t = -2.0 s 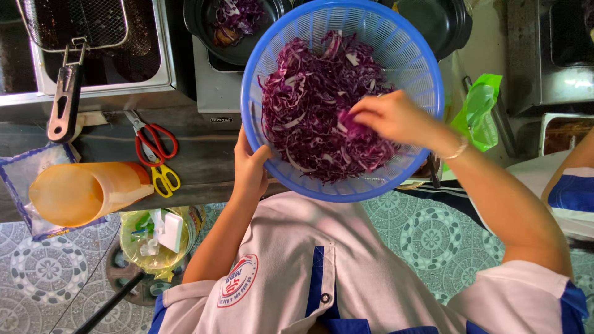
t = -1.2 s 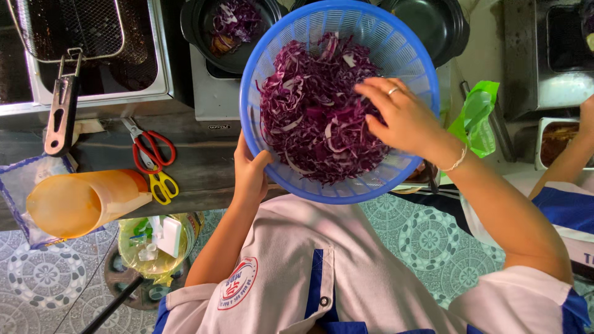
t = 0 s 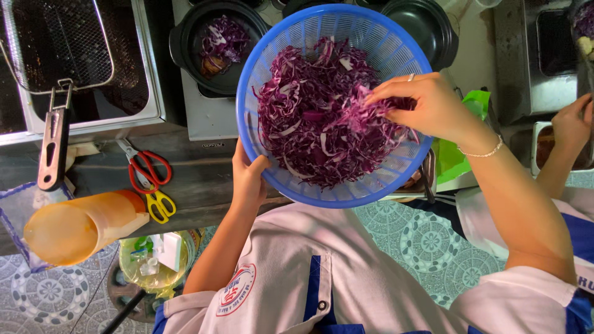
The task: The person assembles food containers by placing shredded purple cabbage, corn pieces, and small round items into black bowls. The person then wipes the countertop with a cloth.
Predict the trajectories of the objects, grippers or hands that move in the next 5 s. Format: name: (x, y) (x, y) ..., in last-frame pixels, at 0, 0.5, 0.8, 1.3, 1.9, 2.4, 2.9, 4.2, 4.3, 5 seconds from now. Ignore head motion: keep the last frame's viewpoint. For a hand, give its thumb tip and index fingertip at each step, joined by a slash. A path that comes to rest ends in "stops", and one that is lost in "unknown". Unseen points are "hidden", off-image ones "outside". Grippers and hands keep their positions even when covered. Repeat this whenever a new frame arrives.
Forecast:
blue plastic colander of shredded cabbage: (335, 106) (337, 100) (336, 107) (321, 116) (311, 115) (307, 104) (306, 104) (272, 85) (272, 86) (265, 90)
handful of shredded purple cabbage: (371, 111) (374, 93) (379, 105) (356, 142) (342, 143) (347, 128) (343, 127) (451, 10) (440, 14) (414, 17)
left hand: (267, 161)/(258, 127) (267, 154)/(260, 123) (266, 159)/(259, 130) (260, 162)/(249, 121) (251, 163)/(240, 122) (248, 152)/(238, 115) (247, 148)/(238, 113) (219, 153)/(203, 120) (219, 155)/(203, 122) (216, 162)/(196, 128)
right hand: (386, 117)/(371, 100) (379, 102)/(372, 83) (367, 114)/(362, 97) (346, 139)/(340, 127) (339, 136)/(333, 125) (340, 122)/(333, 111) (338, 123)/(329, 109) (437, 5)/outside (426, 12)/(431, 3) (431, 6)/(423, 2)

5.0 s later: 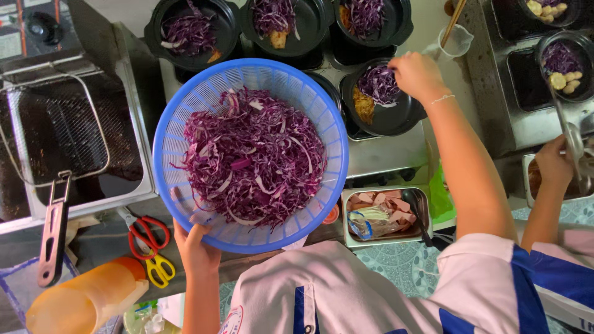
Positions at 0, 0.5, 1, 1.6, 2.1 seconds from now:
blue plastic colander of shredded cabbage: (251, 156) (266, 174) (267, 196) (258, 201) (239, 242)
left hand: (207, 230)/(187, 198) (226, 250)/(201, 220) (229, 271)/(205, 244) (218, 280)/(200, 253) (207, 300)/(186, 275)
right hand: (395, 69)/(387, 66) (309, 202)/(288, 188) (307, 225)/(284, 207) (286, 238)/(268, 224) (252, 267)/(257, 257)

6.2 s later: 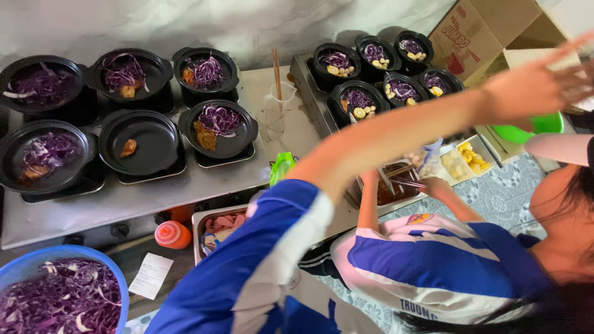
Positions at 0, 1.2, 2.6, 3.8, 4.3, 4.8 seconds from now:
blue plastic colander of shredded cabbage: (51, 306) (89, 290) (63, 180) (61, 177) (74, 180) (72, 183)
handful of shredded purple cabbage: hidden hidden (66, 162) (83, 148) (95, 174) (61, 140)
left hand: (528, 126)/outside outside (3, 257)/outside (6, 252)/(4, 234) (20, 253)/(17, 237) (15, 257)/(14, 238)
right hand: (428, 168)/(428, 159) (115, 297)/(88, 277) (81, 159)/(62, 156) (81, 153)/(80, 148) (99, 183)/(92, 172) (58, 142)/(56, 132)

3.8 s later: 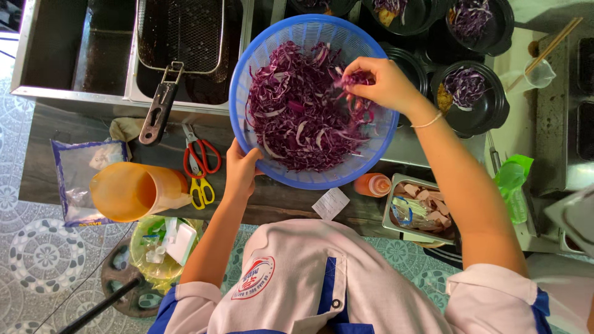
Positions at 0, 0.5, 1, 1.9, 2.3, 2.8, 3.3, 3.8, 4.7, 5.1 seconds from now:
blue plastic colander of shredded cabbage: (314, 102) (320, 108) (316, 110) (289, 127) (295, 121) (319, 112) (324, 115) (325, 119) (315, 115) (310, 116)
handful of shredded purple cabbage: (355, 86) (332, 107) (364, 81) (391, 84) stops
small pinch of shredded purple cabbage: hidden hidden hidden hidden hidden hidden hidden hidden (337, 106) (356, 97)
left hand: (260, 153)/(258, 135) (266, 157)/(264, 141) (263, 159)/(262, 141) (239, 177)/(237, 162) (246, 172)/(243, 156) (265, 165)/(263, 146) (271, 165)/(269, 146) (274, 167)/(272, 152) (263, 164)/(263, 149) (259, 165)/(258, 149)
right hand: (350, 90)/(347, 82) (330, 116)/(326, 102) (356, 80)/(359, 67) (405, 73)/(400, 63) (399, 70)/(388, 61) (331, 114)/(329, 107) (325, 127)/(321, 118) (327, 128)/(322, 116) (339, 109)/(336, 105) (359, 97)/(355, 91)

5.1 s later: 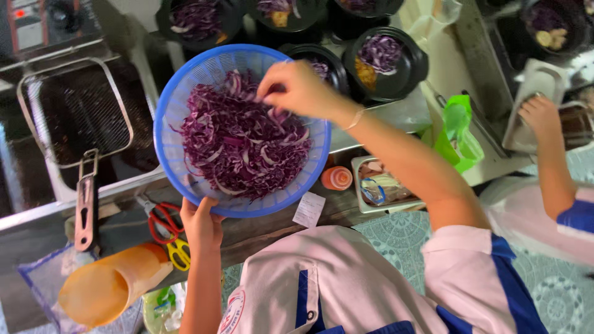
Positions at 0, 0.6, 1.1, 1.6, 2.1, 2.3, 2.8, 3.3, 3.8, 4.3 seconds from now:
blue plastic colander of shredded cabbage: (242, 131) (225, 148) (227, 144) (230, 159) (245, 195) (257, 201) (255, 201) (249, 226) (290, 309) outside
small pinch of shredded purple cabbage: (265, 100) (308, 65) (311, 69) (304, 71) (304, 71) (304, 71) (304, 71) hidden hidden hidden
left hand: (213, 199)/(206, 184) (200, 215)/(191, 202) (201, 214)/(194, 201) (203, 231)/(195, 218) (214, 262)/(208, 249) (225, 267)/(218, 251) (221, 269)/(214, 251) (219, 300)/(210, 287) outside outside
right hand: (269, 99)/(263, 95) (312, 60)/(302, 55) (315, 66)/(314, 65) (311, 51)/(305, 48) (274, 191)/(265, 187) (267, 221)/(259, 218) (274, 219)/(262, 211) (314, 212)/(311, 187) (364, 308)/(359, 289) outside

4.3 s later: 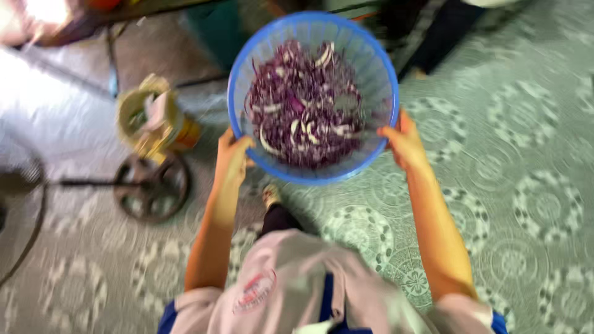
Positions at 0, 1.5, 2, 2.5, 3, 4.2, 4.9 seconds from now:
blue plastic colander of shredded cabbage: (313, 97) outside outside outside outside stops
left hand: (252, 139)/(252, 127) outside outside outside outside outside outside
right hand: (382, 129)/(384, 106) outside outside outside outside outside outside

